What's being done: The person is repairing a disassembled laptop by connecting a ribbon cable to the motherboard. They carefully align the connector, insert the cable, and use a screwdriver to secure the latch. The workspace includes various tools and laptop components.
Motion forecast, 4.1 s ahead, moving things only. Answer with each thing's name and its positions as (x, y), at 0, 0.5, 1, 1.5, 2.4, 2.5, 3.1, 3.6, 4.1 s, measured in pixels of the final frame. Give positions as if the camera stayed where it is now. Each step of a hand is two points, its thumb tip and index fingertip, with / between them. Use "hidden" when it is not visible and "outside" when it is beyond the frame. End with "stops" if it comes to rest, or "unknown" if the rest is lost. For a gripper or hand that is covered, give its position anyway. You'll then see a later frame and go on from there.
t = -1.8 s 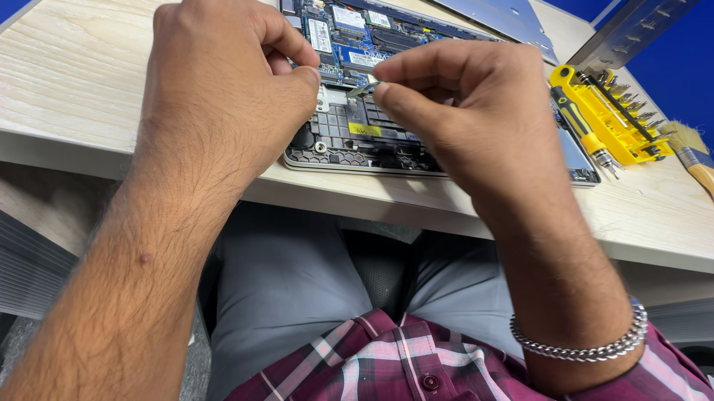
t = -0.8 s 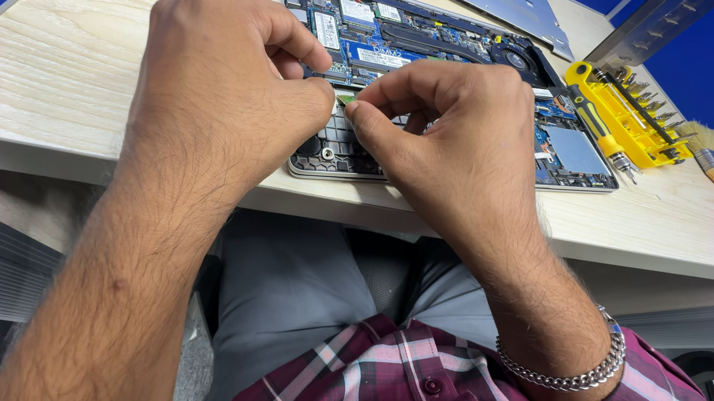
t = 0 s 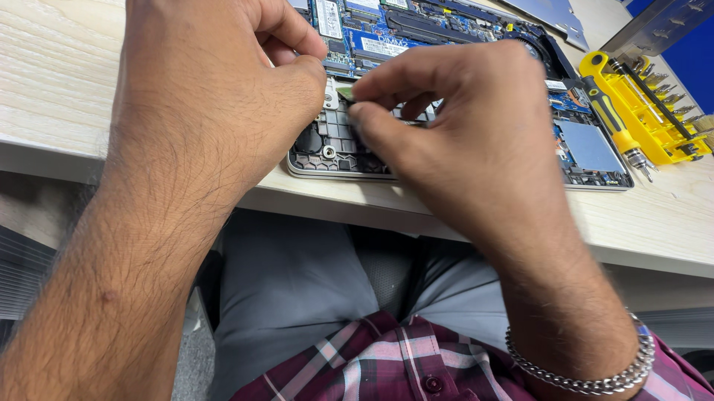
white ribbon cable with small green circuit board: (347, 92) (355, 89) (378, 101) (382, 98) (383, 104) (382, 103) (378, 97) (398, 81) (458, 50)
left hand: (306, 70)/(306, 62) (319, 74)/(319, 68) (365, 100)/(339, 90) (357, 108)/(340, 101) (354, 109)/(339, 105) (345, 115)/(333, 113) (311, 74)/(311, 56) (285, 61)/(289, 46) (329, 52)/(307, 41)
right hand: (359, 105)/(359, 88) (385, 101)/(371, 79) (384, 102)/(393, 77) (406, 101)/(396, 83) (406, 104)/(399, 87) (404, 101)/(396, 86) (399, 98)/(393, 83) (429, 75)/(426, 59) (482, 47)/(478, 49)

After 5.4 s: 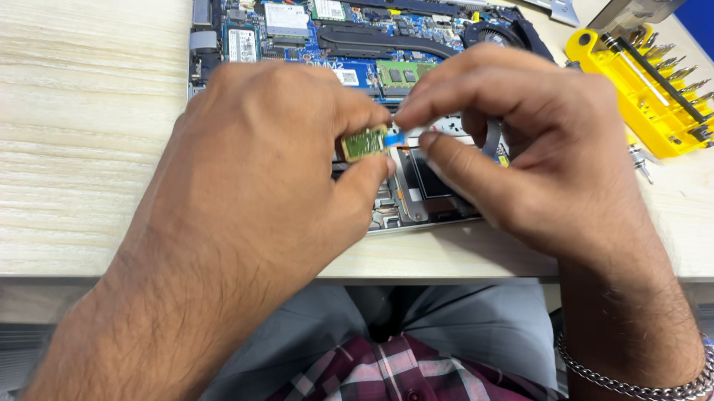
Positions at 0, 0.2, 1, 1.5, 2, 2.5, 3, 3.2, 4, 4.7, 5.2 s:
white ribbon cable with small green circuit board: (406, 138) (415, 135) (389, 166) (390, 169) (424, 168) (458, 170) (487, 173) (495, 165) (511, 177) (515, 163) (542, 163)
left hand: (385, 159)/(379, 126) (381, 180)/(377, 142) (328, 204)/(314, 162) (325, 195)/(317, 150) (373, 203)/(363, 150) (406, 188)/(392, 146) (440, 190)/(445, 151) (472, 186)/(475, 145) (495, 133)/(438, 151) (462, 136)/(446, 150) (487, 170)/(474, 165)
right hand: (437, 141)/(418, 121) (448, 140)/(423, 106) (478, 148)/(483, 140) (498, 156)/(480, 147) (509, 170)/(513, 152) (531, 175)/(532, 158) (532, 174)/(550, 129) (493, 196)/(505, 158) (511, 212)/(531, 183) (511, 190)/(531, 160) (528, 169)/(545, 144)

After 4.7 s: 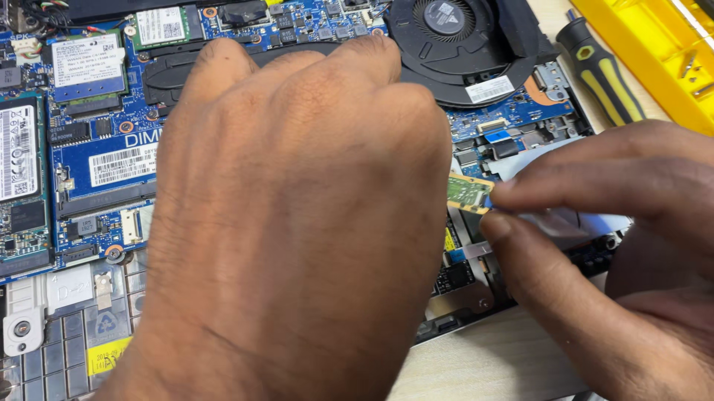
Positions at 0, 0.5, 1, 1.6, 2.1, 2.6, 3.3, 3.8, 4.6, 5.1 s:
white ribbon cable with small green circuit board: (489, 200) (535, 187) (526, 143) (476, 154) (472, 191) (509, 219) (378, 159) (311, 201) (411, 178) (324, 109)
left hand: (408, 171)/(386, 194) (457, 203)/(440, 196) (433, 198)/(382, 203) (425, 200)/(386, 199) (437, 215)/(449, 144) (432, 242)/(419, 191) (280, 231)/(248, 182) (222, 298)/(191, 257) (230, 314)/(173, 299) (216, 244)/(165, 213)
right hand: (492, 226)/(515, 191) (516, 195)/(538, 161) (523, 156)/(545, 129) (453, 158)/(467, 137) (481, 207)/(496, 178) (509, 234)/(558, 148) (524, 111)/(528, 89) (436, 141)/(408, 107) (463, 12)/outside (319, 140)/(300, 98)

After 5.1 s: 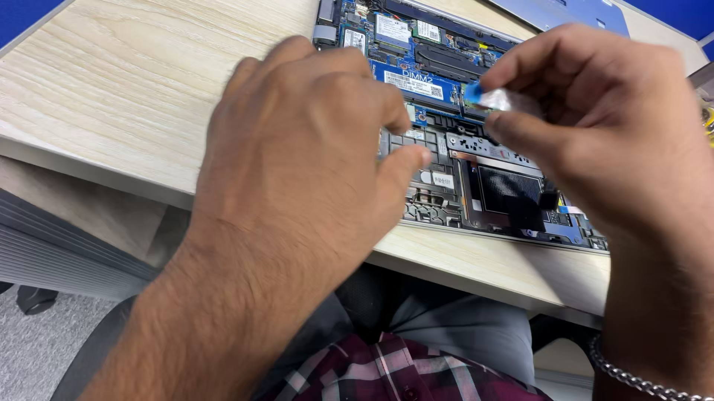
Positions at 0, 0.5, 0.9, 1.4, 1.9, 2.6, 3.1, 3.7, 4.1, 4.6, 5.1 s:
white ribbon cable with small green circuit board: (504, 101) (430, 109) (411, 110) (424, 146) (401, 132) (399, 164) (405, 162) (389, 169) (389, 171) (387, 174) (413, 178)
left hand: (418, 157)/(384, 130) (397, 141)/(367, 114) (390, 116)/(367, 123) (365, 131)/(349, 141) (366, 77)/(351, 96) (356, 132)/(342, 124) (373, 125)/(363, 109) (367, 119)/(374, 112) (364, 117)/(372, 109) (371, 109)/(372, 107) (357, 96)/(350, 97)
right hand: (487, 121)/(491, 91) (422, 112)/(431, 97) (417, 126)/(425, 105) (429, 170)/(443, 107) (415, 164)/(425, 136) (415, 153)/(399, 121) (400, 139)/(397, 117) (386, 147)/(390, 126) (387, 149)/(388, 127) (389, 157)/(389, 131) (417, 144)/(410, 128)

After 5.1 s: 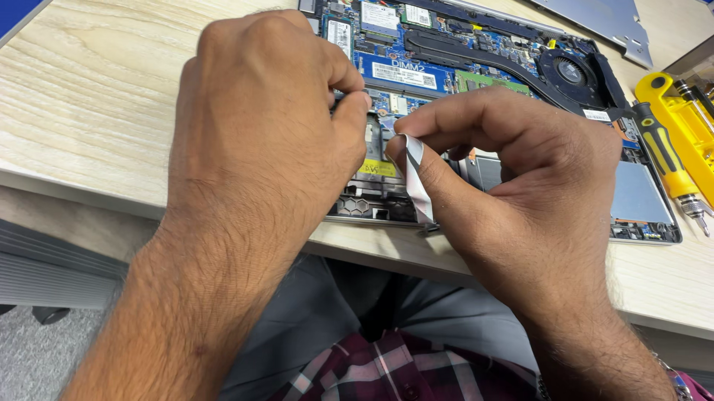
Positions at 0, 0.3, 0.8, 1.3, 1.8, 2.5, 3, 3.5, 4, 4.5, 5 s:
white ribbon cable with small green circuit board: (415, 178) (414, 173) (412, 167) (403, 171) (400, 174) (400, 173) (403, 168) (442, 208) (392, 214) (398, 184) (410, 106)
left hand: (353, 93)/(346, 95) (348, 82)/(339, 82) (333, 94)/(328, 91) (336, 105)/(327, 106) (341, 101)/(342, 96) (351, 102)/(345, 102) (355, 118)/(351, 102) (346, 123)/(351, 107) (350, 119)/(356, 105) (403, 157)/(364, 157) (455, 47)/(413, 66)
right hand: (418, 143)/(410, 127) (403, 144)/(409, 132) (387, 134)/(413, 130) (379, 140)/(404, 138) (378, 145)/(400, 142) (378, 145)/(401, 140) (381, 135)/(404, 129) (533, 124)/(561, 91) (396, 248)/(386, 212) (387, 266)/(405, 208) (684, 119)/(712, 114)

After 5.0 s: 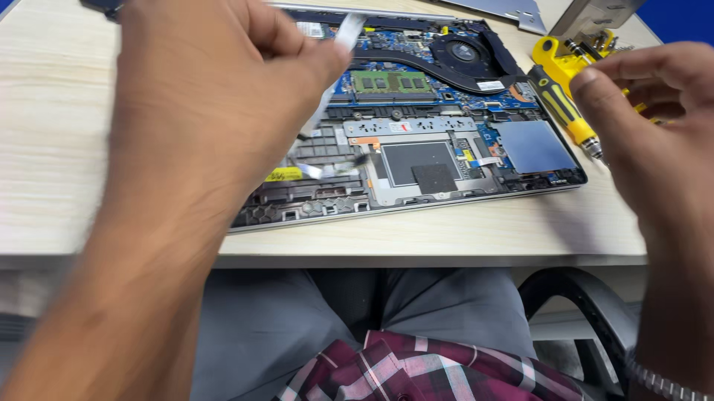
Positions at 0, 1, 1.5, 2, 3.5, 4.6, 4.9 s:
white ribbon cable with small green circuit board: (315, 117) (306, 138) stops
yellow and black screwdriver: (563, 109) (394, 102) (401, 76) (489, 106) (551, 142) (550, 141) (553, 137)
metal screwdriver bit: (605, 165) hidden hidden (592, 132) (616, 158) stops
left hand: (334, 59)/(306, 82) (439, 101)/(460, 144) (479, 120)/(462, 97) (539, 146)/(520, 149) (591, 204)/(550, 202) (586, 198)/(553, 188) (595, 195)/(562, 190)
right hand: (569, 81)/(596, 71) (497, 183)/(467, 198) (518, 161)/(492, 197) (588, 136)/(600, 125) (635, 158)/(643, 152) (639, 170)/(648, 159) (632, 161)/(649, 147)

